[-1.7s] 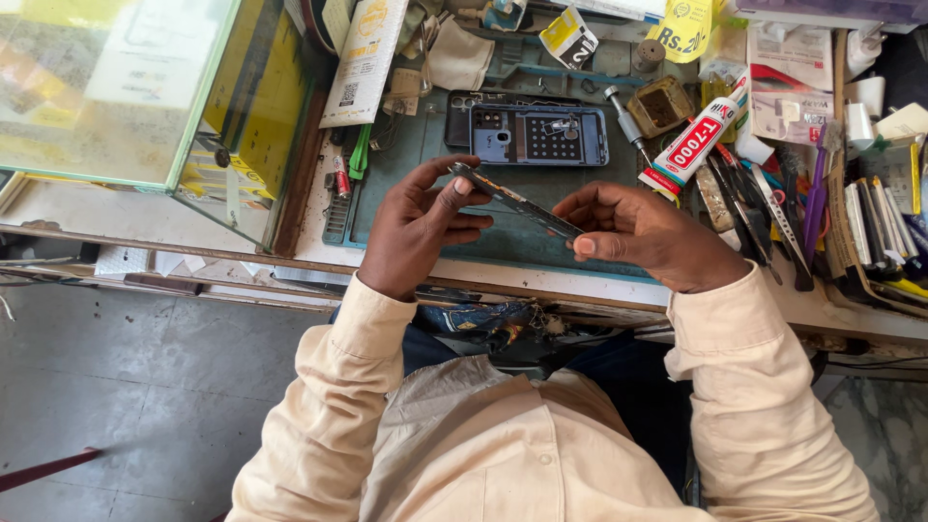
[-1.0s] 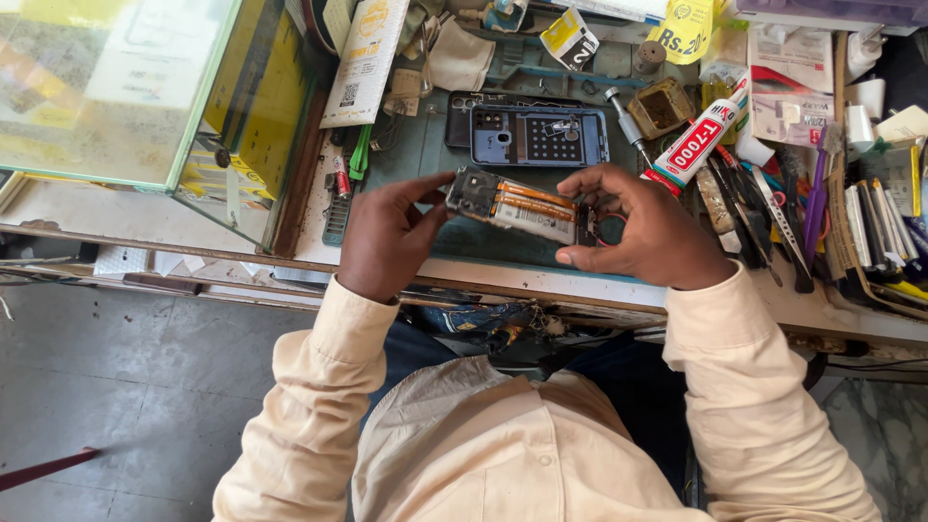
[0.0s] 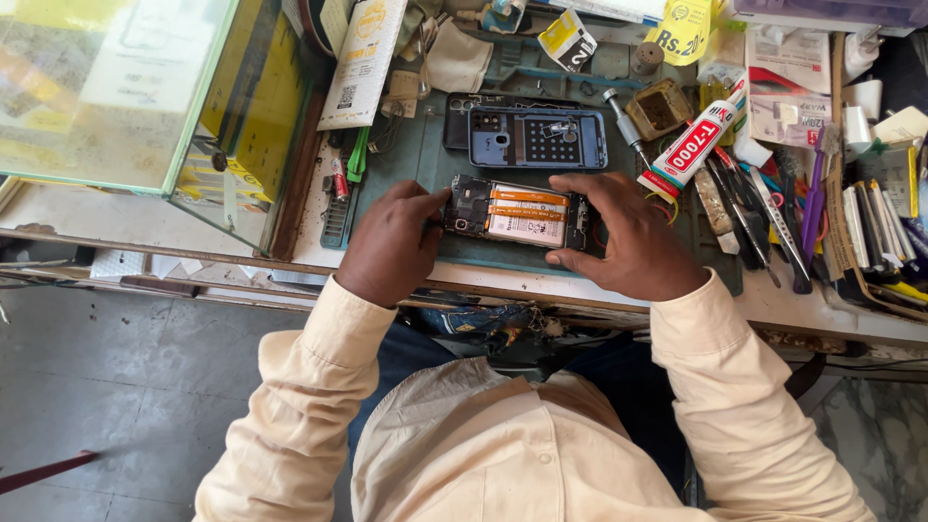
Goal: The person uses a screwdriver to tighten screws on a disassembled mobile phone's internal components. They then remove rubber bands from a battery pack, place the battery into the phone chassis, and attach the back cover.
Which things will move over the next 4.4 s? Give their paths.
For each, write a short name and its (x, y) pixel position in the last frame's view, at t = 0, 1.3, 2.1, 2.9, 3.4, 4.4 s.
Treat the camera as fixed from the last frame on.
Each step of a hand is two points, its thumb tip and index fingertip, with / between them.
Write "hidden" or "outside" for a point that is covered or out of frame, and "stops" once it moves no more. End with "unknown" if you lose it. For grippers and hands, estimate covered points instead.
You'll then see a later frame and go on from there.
small blue fingerprint sensor: hidden (542, 149) (488, 206) stops
left hand: (432, 230)/(447, 193) (451, 208)/(456, 188) (464, 236)/(459, 229) (469, 251)/(472, 229) (469, 247)/(476, 227) (477, 247)/(475, 229)
right hand: (551, 260)/(560, 182) (547, 146)/(551, 143) (500, 211)/(494, 201) (491, 212)/(487, 202) (494, 212)/(488, 202) (496, 205)/(488, 195)

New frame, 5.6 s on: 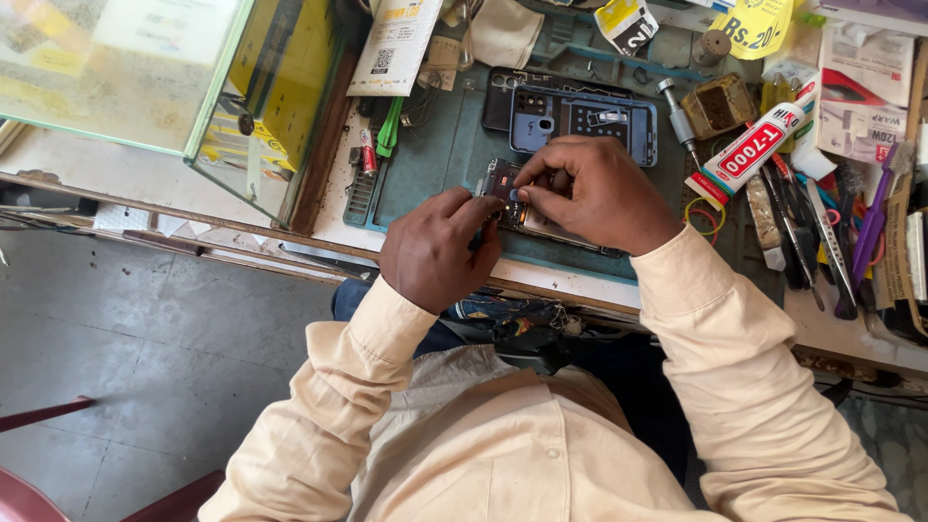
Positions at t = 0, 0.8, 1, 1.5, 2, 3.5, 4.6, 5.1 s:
left hand: (490, 227)/(496, 207) (491, 232)/(497, 208) (492, 230)/(495, 211) (491, 233)/(495, 208) (492, 233)/(494, 208) (493, 235)/(498, 204) (489, 239)/(501, 192) (494, 239)/(513, 191)
right hand: (524, 195)/(524, 186) (525, 203)/(525, 186) (524, 201)/(525, 188) (520, 193)/(530, 188) (523, 193)/(538, 187) (528, 187)/(531, 184) (526, 188)/(524, 176) (542, 179)/(530, 170)

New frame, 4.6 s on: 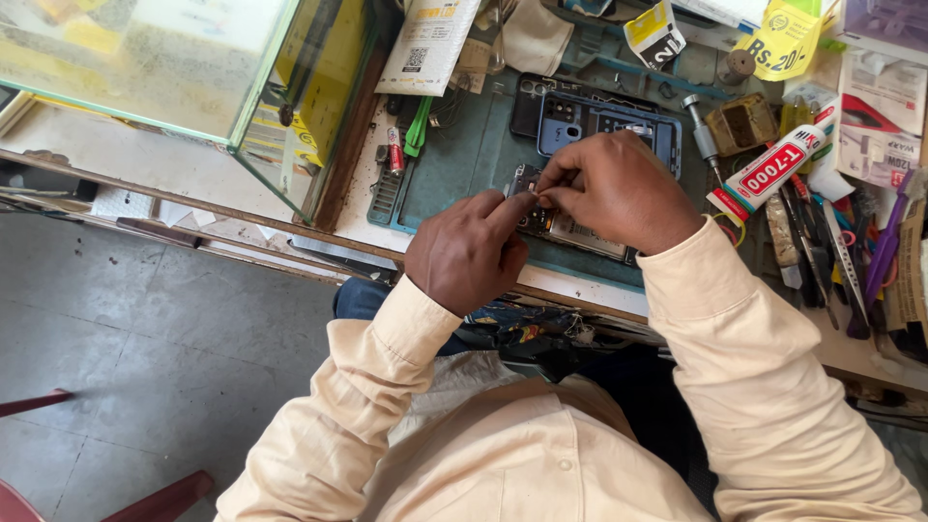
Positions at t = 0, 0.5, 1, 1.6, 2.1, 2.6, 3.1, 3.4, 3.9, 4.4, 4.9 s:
opened phone chassis with battery: (568, 222) (575, 223) (563, 213) (563, 212) (563, 209) (563, 207) (557, 203) (570, 199) (556, 204) stops
right hand: (549, 196)/(548, 185) (568, 188)/(556, 178) (559, 223)/(552, 209) (565, 226)/(552, 208) (562, 220)/(553, 205) (560, 222)/(554, 205) (560, 221)/(553, 203) (561, 228)/(551, 204) (560, 220)/(545, 197) (570, 218)/(558, 193) (555, 228)/(545, 205)

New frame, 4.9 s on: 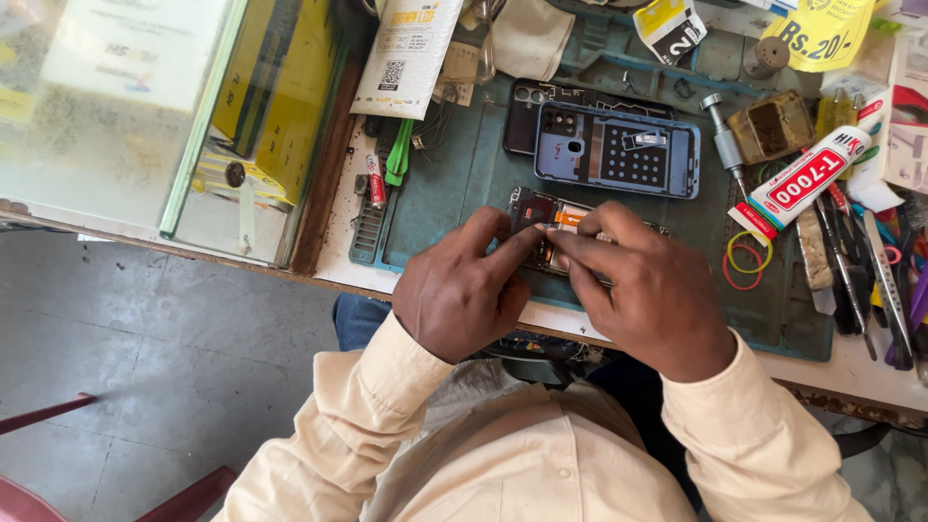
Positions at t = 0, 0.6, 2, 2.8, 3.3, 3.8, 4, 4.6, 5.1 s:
opened phone chassis with battery: (570, 235) (591, 239) (564, 240) (587, 248) stops
small SIM card tray: (647, 139) (647, 139) (647, 139) (647, 139) (649, 133) (654, 133) (657, 132) (703, 229) (710, 234)
left hand: (515, 279)/(537, 224) (515, 270)/(539, 230) (510, 271)/(533, 231) (504, 271)/(524, 224) (502, 269)/(523, 219) stops
right hand: (564, 260)/(552, 233) (568, 283)/(560, 261) (565, 249)/(555, 226) (657, 193)/(653, 167) (652, 139)/(660, 125) (656, 141)/(663, 124) (657, 139)/(667, 125) (707, 223)/(710, 209) (663, 203)/(686, 88)

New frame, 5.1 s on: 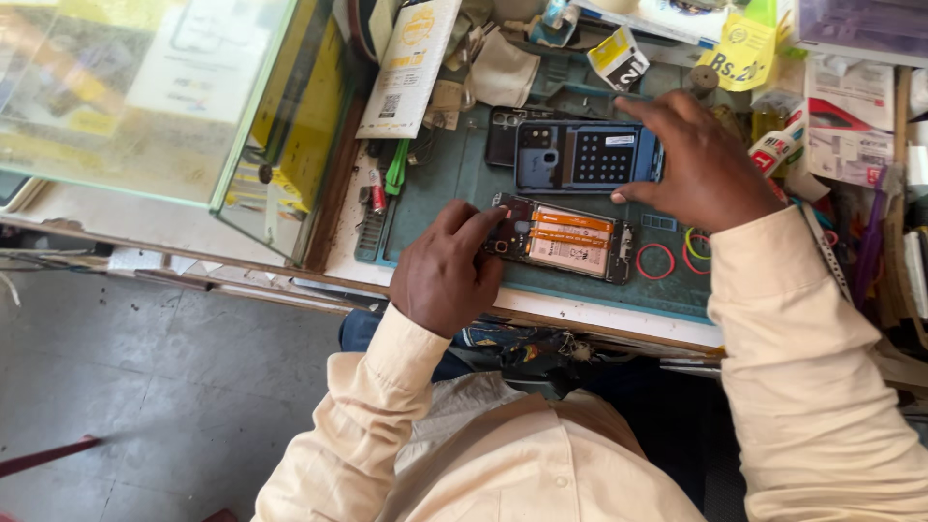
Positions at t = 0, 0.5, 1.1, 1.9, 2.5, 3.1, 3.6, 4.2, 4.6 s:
opened phone chassis with battery: (560, 238) (556, 240) (550, 258) (542, 245) (530, 247) (555, 242) (571, 255) (573, 261) (574, 264)
blue phone back cover: (586, 157) (582, 193) (560, 232) (550, 223) (537, 224) (594, 202) (647, 212) (658, 213) (653, 217)
small blue fingerprint sensor: (522, 226) (522, 226) hidden hidden hidden (531, 203) (549, 212) (557, 220) (561, 223)
left hand: (490, 256)/(499, 212) (484, 256)/(498, 213) (462, 234)/(469, 222) (479, 252)/(469, 219) (444, 240)/(550, 196) (518, 219)/(579, 206) (554, 220)/(595, 217) (569, 231)/(596, 226) (570, 227)/(599, 233)
right hand: (618, 202)/(621, 109) (605, 220)/(609, 188) (583, 279)/(589, 231) (578, 268)/(570, 194) (556, 287)/(564, 213) (632, 270)/(609, 209) (678, 288)/(662, 212) (680, 287)/(673, 213) (676, 290)/(668, 217)

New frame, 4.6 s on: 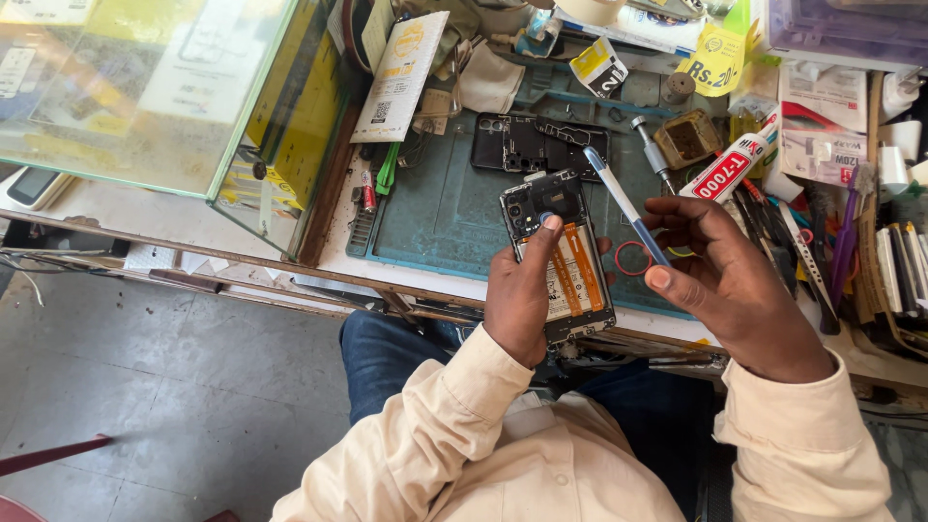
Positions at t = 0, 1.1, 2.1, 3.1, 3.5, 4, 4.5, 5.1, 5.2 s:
opened phone chassis with battery: (558, 257) (539, 257) (560, 260) (556, 253) (567, 250) (571, 249) (574, 240) stops
blue phone back cover: (628, 207) (576, 238) (571, 238) (565, 240) (576, 237) stops
left hand: (552, 220)/(583, 228) (468, 225)/(575, 218) (506, 222)/(583, 215) (560, 237)/(585, 211) (492, 217)/(588, 201) (567, 228)/(583, 206) (608, 251)/(597, 224) stops
right hand: (651, 276)/(646, 210) (575, 294)/(596, 218) (562, 305)/(578, 220) (572, 320)/(587, 225) (585, 304)/(592, 227) (584, 312)/(588, 235) (605, 304)/(597, 241) (594, 316)/(589, 242) (594, 315)/(590, 243)

